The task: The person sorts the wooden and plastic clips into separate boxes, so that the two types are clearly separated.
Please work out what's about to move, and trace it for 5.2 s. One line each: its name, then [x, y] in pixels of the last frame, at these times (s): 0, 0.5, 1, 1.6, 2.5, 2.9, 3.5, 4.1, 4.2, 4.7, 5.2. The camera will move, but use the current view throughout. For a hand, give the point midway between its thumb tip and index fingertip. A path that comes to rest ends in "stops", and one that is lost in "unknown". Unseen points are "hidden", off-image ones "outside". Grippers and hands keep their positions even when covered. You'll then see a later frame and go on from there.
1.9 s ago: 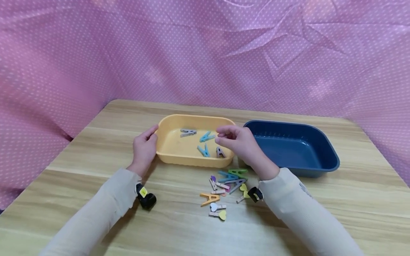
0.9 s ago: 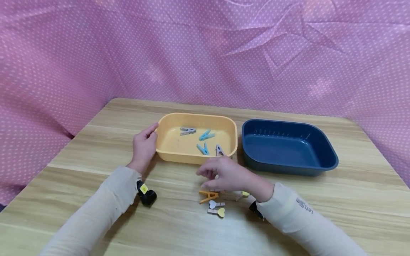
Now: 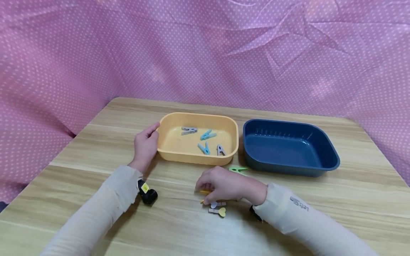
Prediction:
orange plastic clip: [205, 196] [205, 195] [205, 192] [203, 188] [204, 176] [206, 170] [207, 161] [209, 156] [210, 155] [216, 143] [215, 153]
right hand: [196, 196] [197, 198] [196, 194] [196, 189] [198, 176] [200, 170] [202, 161] [204, 151] [205, 149] [215, 137] [218, 136]

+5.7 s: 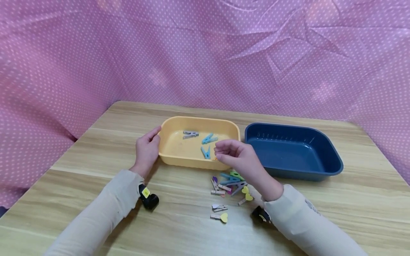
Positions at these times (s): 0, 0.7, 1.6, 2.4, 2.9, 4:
gray plastic clip: [236, 188] [236, 188] hidden [233, 193] [232, 192] [231, 181]
right hand: [213, 151] [213, 171] [223, 185] [229, 194] [228, 194] [223, 178]

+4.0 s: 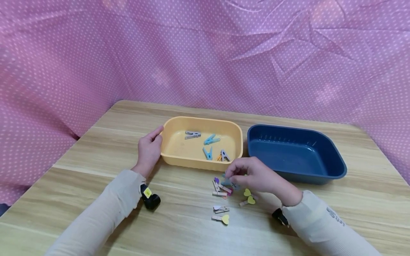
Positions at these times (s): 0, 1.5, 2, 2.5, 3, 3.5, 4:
gray plastic clip: [234, 182] [229, 149] [227, 158] stops
right hand: [225, 178] [230, 143] [231, 139] [232, 142] [236, 156] [235, 168] [228, 180]

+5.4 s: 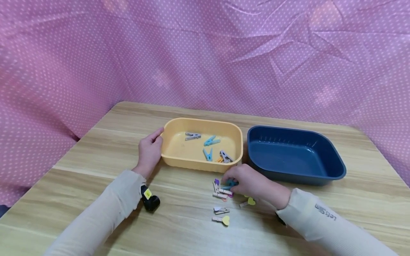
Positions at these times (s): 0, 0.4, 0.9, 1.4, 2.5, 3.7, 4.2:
blue plastic clip: [231, 183] [230, 183] [229, 183] [228, 186] [226, 176] [222, 142] [217, 153]
right hand: [222, 187] [224, 186] [223, 185] [222, 187] [222, 174] [221, 145] [217, 142]

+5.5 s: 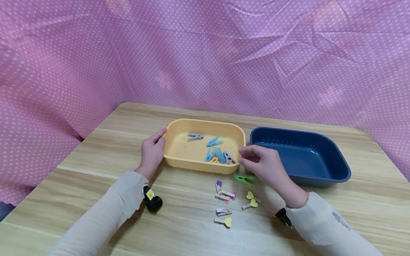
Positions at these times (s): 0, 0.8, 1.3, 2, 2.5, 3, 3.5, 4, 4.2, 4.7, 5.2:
green plastic clip: [244, 180] [244, 180] [244, 180] [243, 180] [242, 183] [241, 184] [240, 183] [238, 178] [238, 175] [238, 168] [235, 159]
right hand: [236, 156] [237, 174] [235, 181] [233, 182] [235, 184] [235, 184] [234, 182] [234, 178] [234, 175] [236, 168] [234, 160]

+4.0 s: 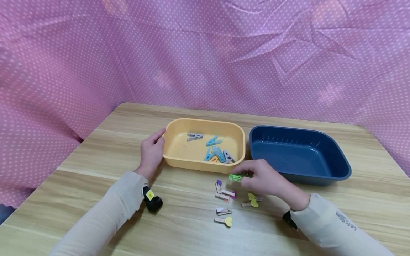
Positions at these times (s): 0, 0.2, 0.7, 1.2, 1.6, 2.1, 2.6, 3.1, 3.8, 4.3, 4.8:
green plastic clip: [238, 178] [238, 175] [238, 167] [234, 159] [230, 150] [224, 140] [209, 156] stops
right hand: [233, 177] [234, 175] [236, 167] [233, 159] [228, 153] [223, 143] [216, 134] [238, 132] [308, 130] [338, 138] unknown

